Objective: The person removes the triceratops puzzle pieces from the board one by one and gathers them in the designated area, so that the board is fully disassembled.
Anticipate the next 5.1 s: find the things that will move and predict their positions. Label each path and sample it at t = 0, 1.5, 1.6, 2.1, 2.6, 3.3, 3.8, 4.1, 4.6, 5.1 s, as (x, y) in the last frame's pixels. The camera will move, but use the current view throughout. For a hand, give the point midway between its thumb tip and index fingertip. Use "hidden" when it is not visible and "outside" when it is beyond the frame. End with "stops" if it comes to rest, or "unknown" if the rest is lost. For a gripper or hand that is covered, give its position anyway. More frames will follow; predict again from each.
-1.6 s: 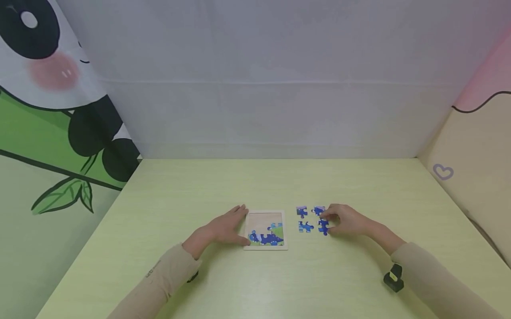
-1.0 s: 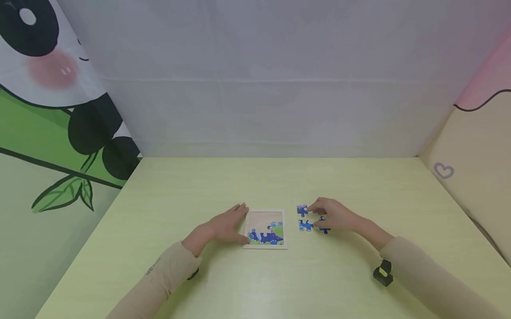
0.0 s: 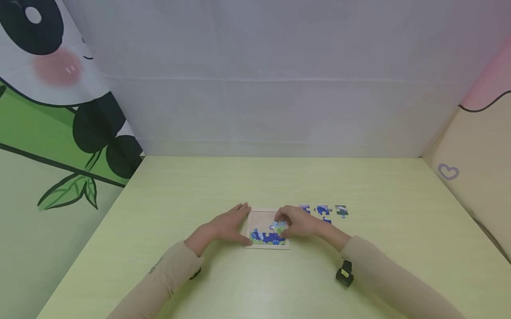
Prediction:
light blue and green puzzle piece: (279, 227) (310, 217) (318, 218) (340, 221) (347, 225) stops
right hand: (270, 228) (299, 218) (307, 217) (333, 221) (338, 225) (338, 226) (320, 221) (292, 223) (257, 232) (251, 235)

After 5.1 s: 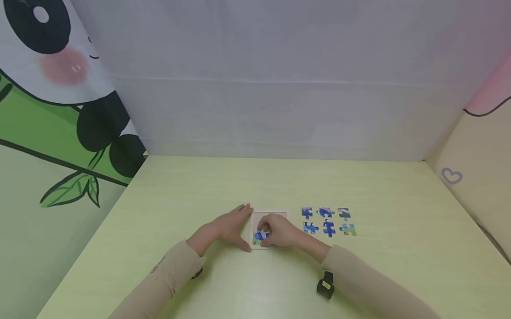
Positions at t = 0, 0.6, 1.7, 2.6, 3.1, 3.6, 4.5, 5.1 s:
blue and green corner puzzle piece: (259, 237) (258, 237) (264, 234) (309, 251) (309, 251) stops
right hand: (252, 236) (252, 236) (260, 226) (304, 242) (303, 243) (301, 241) (262, 241) (261, 242)

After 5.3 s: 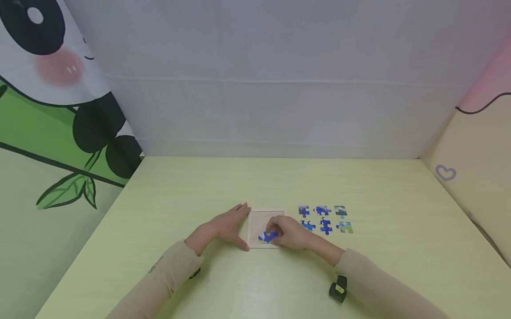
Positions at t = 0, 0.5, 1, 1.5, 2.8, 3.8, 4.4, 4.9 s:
dark blue edge puzzle piece: (268, 237) (268, 237) (283, 234) (318, 238) (330, 241) stops
right hand: (262, 236) (262, 233) (279, 230) (312, 234) (325, 238) (323, 236) (290, 226) (273, 235)

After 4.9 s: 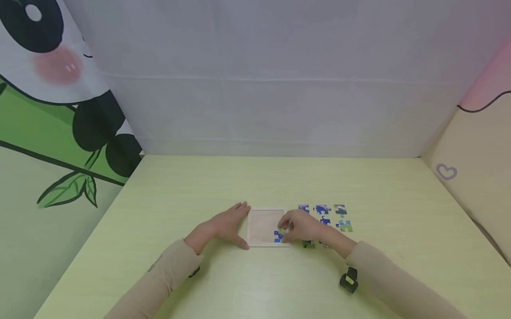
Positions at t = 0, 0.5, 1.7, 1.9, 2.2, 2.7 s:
dark blue and green corner puzzle piece: (279, 236) (280, 235) (296, 228) (308, 228) (332, 232) hidden
right hand: (272, 234) (273, 234) (289, 221) (302, 222) (325, 226) unknown

